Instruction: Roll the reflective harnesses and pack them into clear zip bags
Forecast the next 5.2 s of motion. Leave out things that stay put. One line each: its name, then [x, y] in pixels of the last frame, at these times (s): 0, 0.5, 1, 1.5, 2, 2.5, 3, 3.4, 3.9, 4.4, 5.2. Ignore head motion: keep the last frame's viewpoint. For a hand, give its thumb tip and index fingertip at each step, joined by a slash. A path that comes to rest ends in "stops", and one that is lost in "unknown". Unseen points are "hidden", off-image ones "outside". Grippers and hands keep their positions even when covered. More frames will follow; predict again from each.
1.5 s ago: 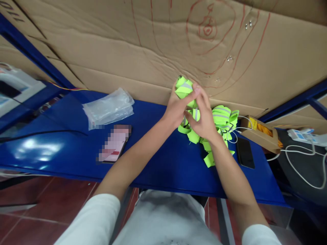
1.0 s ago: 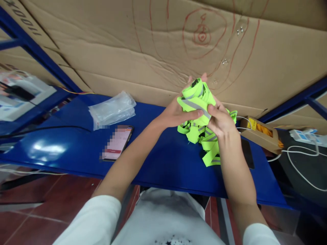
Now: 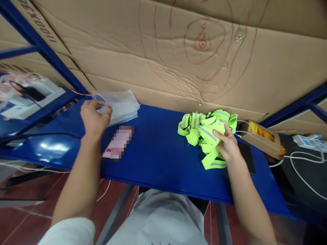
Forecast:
rolled neon yellow reflective harness: [213, 132] [217, 128] [214, 131] [196, 144] [195, 146] [193, 149] [188, 145] [187, 145] [184, 151] [192, 148] [172, 155]
clear zip bag: [115, 106] [183, 133] [177, 134] [171, 140] [172, 146] [171, 149] [168, 151] [164, 145] [164, 152] [168, 155] [175, 149]
left hand: [114, 106]/[113, 108] [188, 163]/[206, 159] [192, 148]/[191, 120] [193, 159]/[193, 130] [192, 161]/[194, 133] [190, 161]/[198, 131] [185, 157]/[186, 139] [191, 156]/[185, 143] [187, 159]/[179, 151] [193, 159]/[186, 145] [194, 142]/[187, 137]
right hand: [212, 131]/[216, 122] [218, 126]/[225, 121] [212, 130]/[217, 121] [194, 145]/[195, 132] [192, 148]/[193, 140] [191, 150]/[188, 142] [189, 148]/[190, 144] [190, 148]/[186, 145] [186, 154]/[181, 149] [191, 148]/[191, 140] [185, 160]/[182, 153]

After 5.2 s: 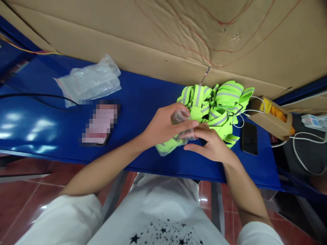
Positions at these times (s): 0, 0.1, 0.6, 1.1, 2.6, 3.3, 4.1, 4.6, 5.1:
rolled neon yellow reflective harness: [170, 142] [168, 146] [177, 146] [175, 138] [178, 143] [180, 151] [180, 156] [175, 151] [140, 86]
clear zip bag: [174, 136] [173, 139] [179, 142] [178, 133] [180, 138] [182, 146] [182, 153] [177, 146] [142, 85]
left hand: [199, 126]/[189, 118] [199, 126]/[192, 118] [188, 122]/[193, 125] [181, 109]/[185, 115] [182, 112]/[186, 118] [188, 123]/[193, 126] [191, 132]/[189, 134] [182, 117]/[179, 125] [173, 87]/[172, 78]
right hand: [185, 148]/[182, 140] [184, 146]/[181, 143] [200, 132]/[202, 133] [200, 125]/[200, 124] [201, 128]/[202, 129] [197, 133]/[197, 134] [191, 135]/[191, 135] [193, 131]/[193, 131] [197, 127]/[191, 124]

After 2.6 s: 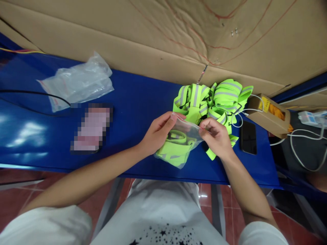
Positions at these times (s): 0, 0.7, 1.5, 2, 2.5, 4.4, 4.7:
rolled neon yellow reflective harness: [176, 148] [178, 155] [179, 161] [173, 156] [132, 87] hidden [130, 88]
clear zip bag: [178, 142] [180, 151] [180, 158] [175, 151] [134, 86] hidden [130, 86]
neon yellow reflective harness with black buckle: [192, 101] [192, 101] [192, 101] [192, 101] [192, 101] [195, 105] [204, 115]
left hand: [179, 115]/[184, 120] [187, 127]/[191, 128] [190, 136]/[187, 137] [180, 120]/[176, 128] [169, 88]/[168, 78] [162, 94]/[172, 65] [208, 125]/[236, 93]
right hand: [199, 130]/[201, 132] [196, 136]/[196, 136] [190, 138]/[190, 138] [192, 134]/[191, 134] [196, 129]/[189, 126] [244, 77]/[242, 67] [229, 79]/[229, 64]

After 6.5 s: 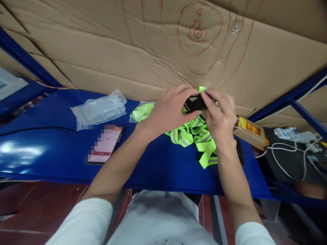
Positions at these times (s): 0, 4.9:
neon yellow reflective harness with black buckle: [193, 122] [187, 131]
left hand: [199, 113]/[203, 98] [140, 66]/[131, 41]
right hand: [206, 105]/[197, 93] [265, 96]/[271, 77]

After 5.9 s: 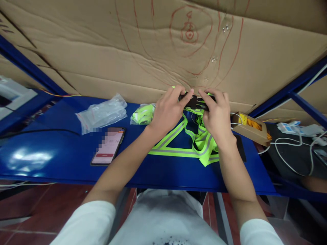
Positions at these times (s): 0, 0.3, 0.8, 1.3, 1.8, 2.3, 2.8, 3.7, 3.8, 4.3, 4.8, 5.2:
neon yellow reflective harness with black buckle: [186, 127] [187, 127] [194, 122] [193, 121] [190, 120] [191, 123] [192, 120] [193, 126] [191, 124] [193, 122] [194, 122] [189, 125]
left hand: [182, 101]/[194, 92] [186, 104]/[195, 97] [197, 116]/[195, 78] [195, 124]/[203, 96] [193, 104]/[193, 95] [201, 112]/[202, 100] [202, 116]/[196, 93] [206, 121]/[206, 106] [205, 117]/[203, 100] [205, 116]/[198, 101] [208, 119]/[208, 106] [189, 113]/[202, 83]
right hand: [209, 109]/[196, 91] [202, 110]/[195, 82] [204, 103]/[211, 81] [206, 101]/[208, 83] [212, 114]/[196, 96] [197, 117]/[196, 101] [205, 102]/[194, 91] [202, 113]/[198, 97] [195, 122]/[196, 90] [202, 113]/[208, 90] [209, 109]/[204, 101] [204, 110]/[194, 90]

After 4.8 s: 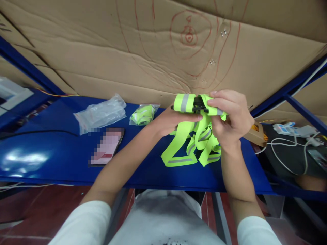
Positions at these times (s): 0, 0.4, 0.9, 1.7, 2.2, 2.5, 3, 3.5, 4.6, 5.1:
neon yellow reflective harness with black buckle: [193, 122] [189, 125] [188, 111] [185, 104] [199, 121] [202, 120] [184, 121] [190, 122] [196, 123] [193, 105]
left hand: [207, 120]/[207, 108] [189, 114]/[202, 85] [186, 109]/[185, 96] [184, 98]/[180, 77] [200, 120]/[202, 101] [213, 132]/[215, 123] [198, 97]/[199, 91] [192, 121]/[195, 89] [195, 105]/[207, 113] [198, 100]/[203, 96]
right hand: [208, 110]/[203, 103] [204, 111]/[194, 92] [190, 118]/[188, 114] [208, 123]/[196, 98] [200, 110]/[200, 97] [206, 108]/[207, 93] [192, 128]/[188, 114] [194, 115]/[194, 107] [203, 119]/[193, 105] [215, 116]/[219, 76]

